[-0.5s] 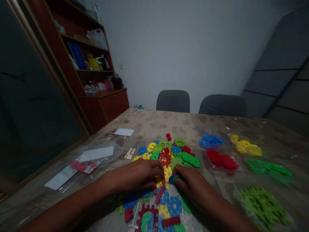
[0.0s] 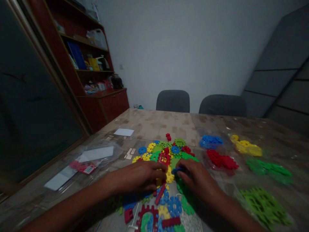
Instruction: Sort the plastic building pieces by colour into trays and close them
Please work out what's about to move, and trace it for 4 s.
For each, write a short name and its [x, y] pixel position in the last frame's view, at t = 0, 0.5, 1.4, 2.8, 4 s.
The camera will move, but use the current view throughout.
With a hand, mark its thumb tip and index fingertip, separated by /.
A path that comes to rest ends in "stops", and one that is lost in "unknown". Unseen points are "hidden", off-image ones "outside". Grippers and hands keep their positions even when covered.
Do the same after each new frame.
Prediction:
blue gear pieces: [177, 171] [177, 200] [175, 201] [158, 198] [220, 136]
left hand: [157, 187]/[166, 187] [156, 181]/[162, 183] [156, 204]/[161, 207] [150, 186]/[155, 188] [152, 186]/[155, 189]
right hand: [180, 176]/[176, 177] [184, 211]/[177, 203] [181, 210]/[174, 200] [164, 212]/[153, 198] [215, 135]/[220, 136]

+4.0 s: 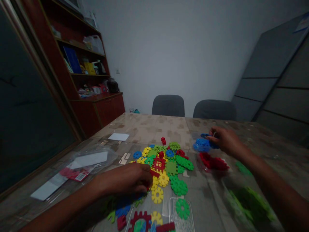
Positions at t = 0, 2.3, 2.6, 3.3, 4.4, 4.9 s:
small red connector block: [164, 140] [164, 140] [164, 140] hidden [169, 180] [197, 156]
left hand: [146, 191]/[149, 193] [150, 158]/[156, 152] [164, 145]/[167, 137] [167, 157]/[169, 156] [137, 160]/[143, 161] [138, 163]/[145, 165]

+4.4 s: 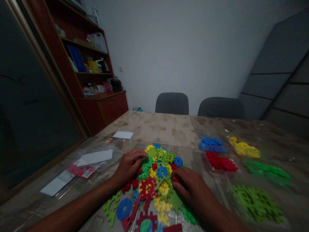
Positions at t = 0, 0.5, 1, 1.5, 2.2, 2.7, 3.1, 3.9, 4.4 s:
small red connector block: [176, 180] [204, 156] hidden hidden hidden hidden hidden hidden hidden
small red block: hidden [186, 192] [186, 192] [208, 155] hidden hidden hidden hidden hidden
green gear piece: hidden hidden hidden hidden hidden [201, 199] [199, 191] [219, 160] [277, 168]
left hand: [142, 158]/[149, 160] [143, 161]/[150, 164] [143, 162]/[150, 165] [144, 162]/[151, 165] [144, 164]/[152, 167] [146, 166]/[153, 170] [147, 166]/[153, 170] [150, 169]/[155, 174] [150, 170]/[156, 173]
right hand: [175, 182]/[172, 184] [204, 161]/[197, 160] [195, 186]/[188, 180] [209, 172]/[204, 172] [198, 183]/[185, 177] [207, 193]/[201, 194] [210, 213]/[198, 196] [217, 159]/[218, 163] [276, 157]/[277, 165]

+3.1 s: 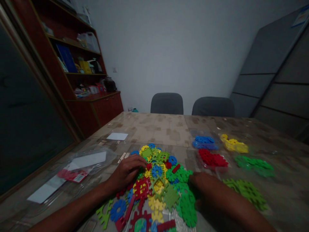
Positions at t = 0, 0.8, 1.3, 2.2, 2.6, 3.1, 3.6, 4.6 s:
green gear piece: [192, 188] [210, 156] [262, 161] hidden hidden hidden hidden hidden
red square window piece: [141, 188] [141, 188] [141, 188] [142, 192] [143, 188] [145, 196] [145, 193] [215, 149]
left hand: [141, 166]/[147, 170] [144, 169]/[149, 174] [144, 171]/[150, 172] [143, 208]/[152, 181] [142, 202]/[153, 178] [139, 208]/[157, 191] [145, 192]/[147, 196] [218, 154]/[224, 148]
right hand: [202, 208]/[192, 192] [208, 156]/[209, 159] [261, 151]/[262, 159] [191, 208]/[187, 204] [188, 207]/[182, 200] [188, 208]/[183, 201] [184, 212]/[177, 194] [193, 218]/[182, 205]

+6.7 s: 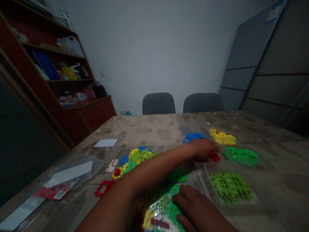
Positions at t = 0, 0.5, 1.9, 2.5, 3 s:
red square window piece: [211, 155] [197, 153] hidden hidden hidden
green gear pieces: hidden hidden [181, 180] [203, 171] [243, 134]
left hand: [211, 161]/[218, 153] [195, 152]/[201, 151] [144, 186]/[152, 183] [142, 177]/[149, 176] [141, 179]/[149, 177]
right hand: [182, 217]/[173, 206] [182, 211]/[177, 212] [181, 183]/[177, 177] [195, 166]/[197, 169] [235, 132]/[241, 136]

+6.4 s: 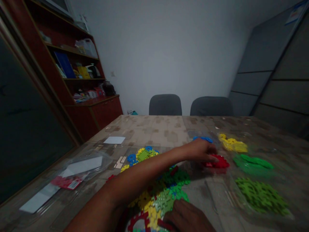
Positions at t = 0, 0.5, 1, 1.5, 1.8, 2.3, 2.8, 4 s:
lime green square plate: [166, 202] [166, 202] [166, 202] [166, 202] [166, 202] [166, 202] [170, 198] [173, 209]
left hand: [216, 162]/[216, 159] [170, 162]/[174, 159] [140, 174]/[147, 172] [137, 190]/[148, 177] [136, 192]/[147, 179] [137, 191]/[149, 178] stops

